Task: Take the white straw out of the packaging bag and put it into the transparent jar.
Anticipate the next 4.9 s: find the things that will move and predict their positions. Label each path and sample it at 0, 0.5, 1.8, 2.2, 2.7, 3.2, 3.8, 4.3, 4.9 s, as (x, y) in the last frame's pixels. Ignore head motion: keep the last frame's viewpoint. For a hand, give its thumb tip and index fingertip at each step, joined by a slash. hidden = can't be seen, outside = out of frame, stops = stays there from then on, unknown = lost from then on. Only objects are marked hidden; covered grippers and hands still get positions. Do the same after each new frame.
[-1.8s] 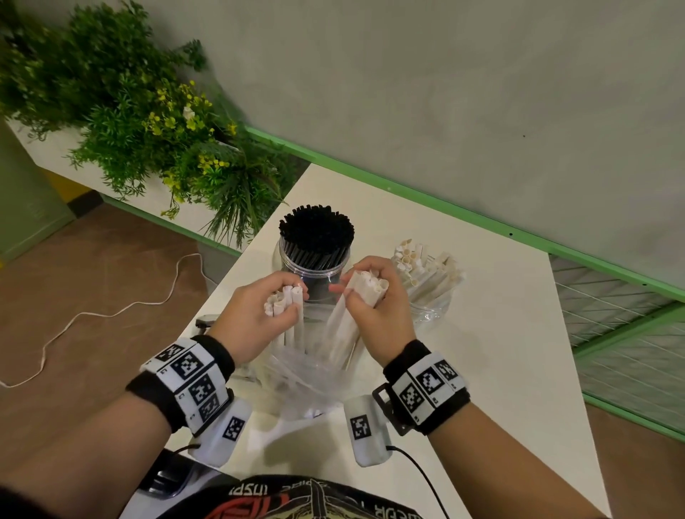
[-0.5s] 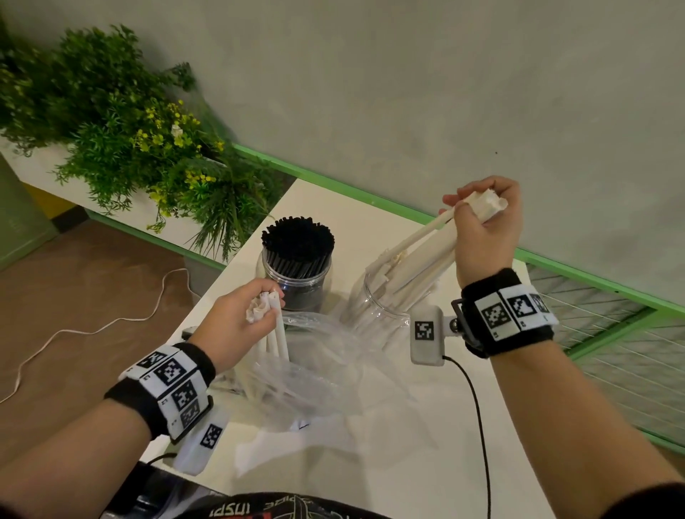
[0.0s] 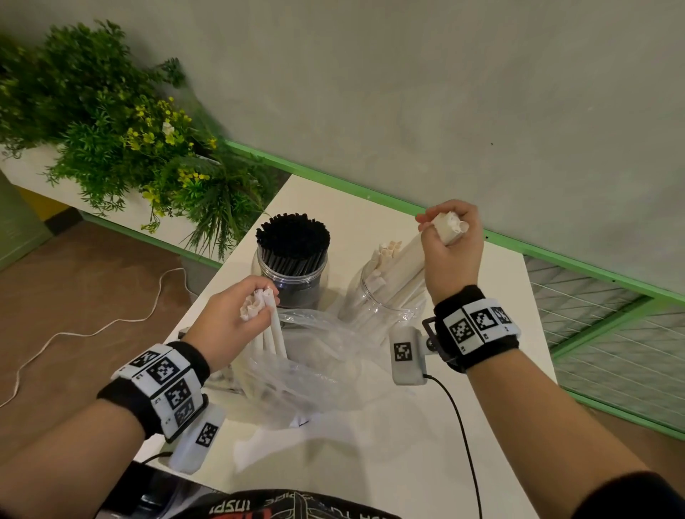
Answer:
bunch of white straws: (405, 272) (403, 296) hidden hidden hidden hidden hidden hidden hidden
bunch of white straws: (269, 333) (269, 334) (265, 330) (265, 329) (266, 326) (267, 327) (257, 326) (284, 315) (324, 311)
clear plastic packaging bag: (308, 368) (308, 368) (308, 368) (308, 368) (308, 368) (308, 368) (308, 368) (308, 368) (280, 367)
left hand: (269, 309)/(278, 301) (270, 309)/(279, 300) (267, 307)/(274, 298) (268, 304)/(275, 296) (269, 303)/(277, 294) (270, 304)/(278, 294) (254, 334)/(255, 274) (258, 317)/(262, 298) (238, 338)/(251, 323)
right hand: (429, 228)/(438, 212) (436, 286)/(444, 260) (398, 301)/(408, 246) (362, 285)/(351, 243) (377, 256)/(369, 242) (386, 244)/(380, 231) (265, 347)/(278, 298) (254, 324)/(272, 304) (312, 288)/(322, 280)

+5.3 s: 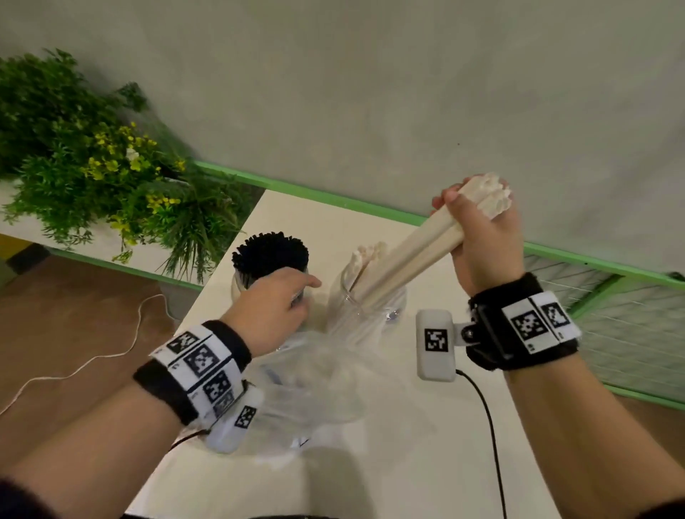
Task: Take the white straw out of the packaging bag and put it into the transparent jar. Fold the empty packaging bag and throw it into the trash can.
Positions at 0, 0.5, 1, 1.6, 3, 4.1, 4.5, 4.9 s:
bunch of white straws: (423, 246) (397, 251) (378, 283) (372, 257) hidden hidden hidden hidden
clear plastic packaging bag: (305, 394) (305, 394) (305, 394) (305, 394) (305, 394) (291, 384) (302, 378) (303, 367)
left hand: (307, 296)/(320, 280) (343, 298)/(350, 286) (360, 289)/(342, 253) (380, 262)/(361, 264) (357, 260)/(357, 252) (254, 354)/(246, 336) (214, 345)/(221, 341) (270, 313)/(259, 317)
right hand: (445, 195)/(466, 186) (400, 217)/(418, 208) (380, 307)/(408, 265) (369, 278)/(400, 251) (371, 275)/(385, 239) (371, 376)/(368, 380) (410, 370)/(388, 343) (320, 379)/(335, 320)

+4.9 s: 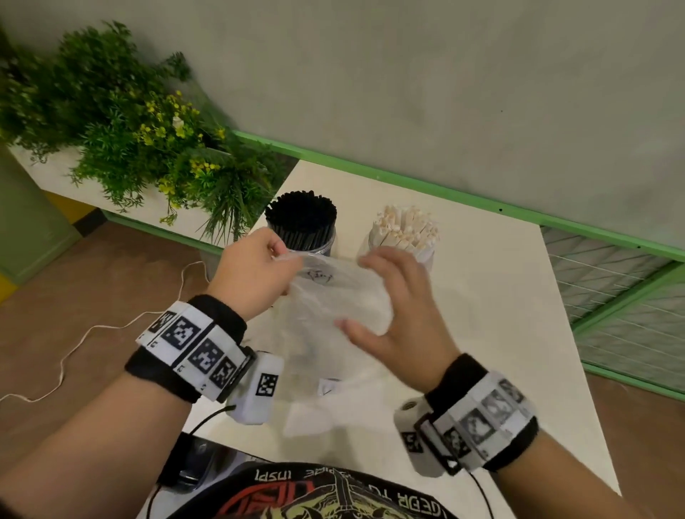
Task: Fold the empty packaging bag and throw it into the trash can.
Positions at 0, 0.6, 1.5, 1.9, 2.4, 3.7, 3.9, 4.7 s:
clear plastic packaging bag: (326, 310) (361, 267) (388, 215) (341, 181) (337, 231) (340, 254) (343, 257) (350, 268)
left hand: (298, 255)/(288, 258) (287, 263)/(287, 261) (290, 220)/(294, 221) (249, 175)/(253, 183) (253, 256)/(248, 274) (303, 216)/(317, 208) (324, 221)/(359, 221) (332, 231)/(336, 240)
right hand: (341, 314)/(358, 263) (453, 185)/(448, 186) (529, 150)/(521, 155) (451, 252)/(438, 269) (440, 266)/(430, 293) (365, 266)/(382, 185) (323, 296)/(376, 184) (345, 306)/(367, 264)

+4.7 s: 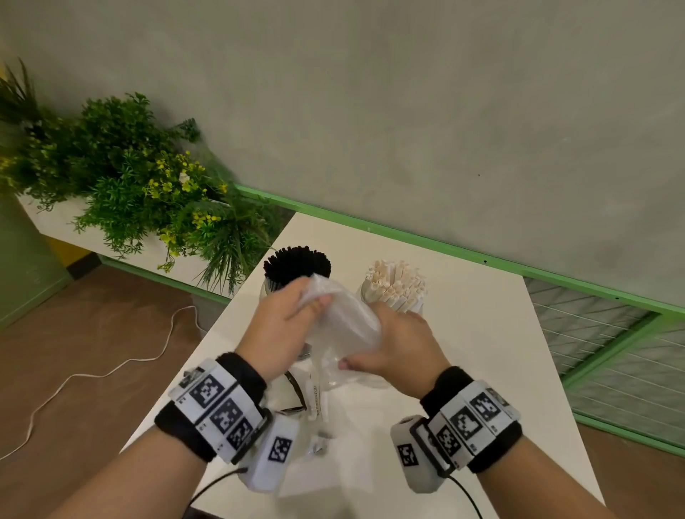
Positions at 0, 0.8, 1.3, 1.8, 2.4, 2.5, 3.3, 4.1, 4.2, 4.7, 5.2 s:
clear plastic packaging bag: (342, 324) (342, 309) (368, 275) (335, 307) (332, 287) (337, 291) (337, 299) hidden hidden hidden (159, 518)
left hand: (327, 290)/(330, 297) (333, 330)/(341, 304) (341, 315)/(320, 263) (346, 285)/(338, 267) (334, 287)/(323, 273) (336, 294)/(329, 279) (380, 309)/(367, 288) unknown
right hand: (338, 361)/(359, 319) (357, 307)/(376, 253) (381, 282)/(389, 267) (315, 328)/(341, 296) (337, 318)/(359, 271) (352, 300)/(366, 264) (346, 319)/(373, 294) unknown

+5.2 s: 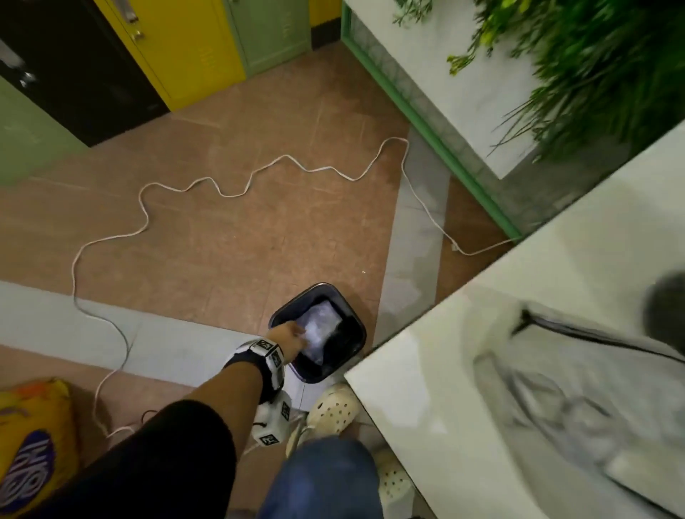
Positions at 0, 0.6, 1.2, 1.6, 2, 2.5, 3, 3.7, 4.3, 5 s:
frosted Dazy zip bag: (594, 412) (594, 412) (656, 475) outside outside outside outside outside outside outside

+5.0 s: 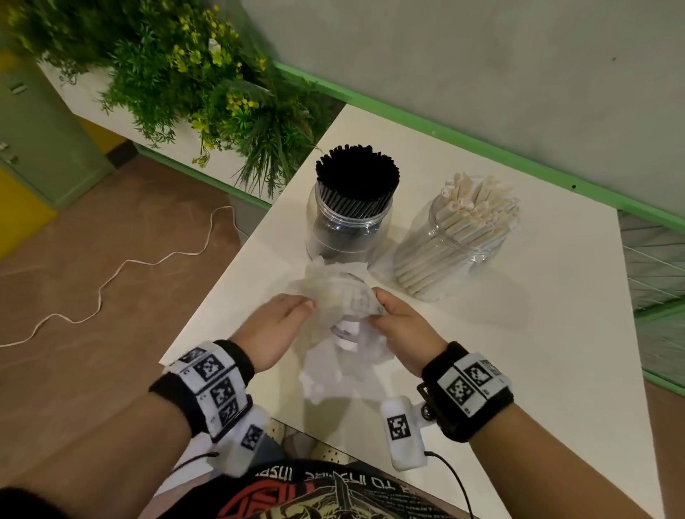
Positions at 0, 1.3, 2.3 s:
frosted Dazy zip bag: (340, 310) (345, 281) (342, 285)
left hand: (312, 301)/(316, 300) (358, 260)/(360, 254) (339, 277)/(350, 251)
right hand: (365, 321)/(351, 308) (343, 309)/(346, 279) (355, 293)/(353, 282)

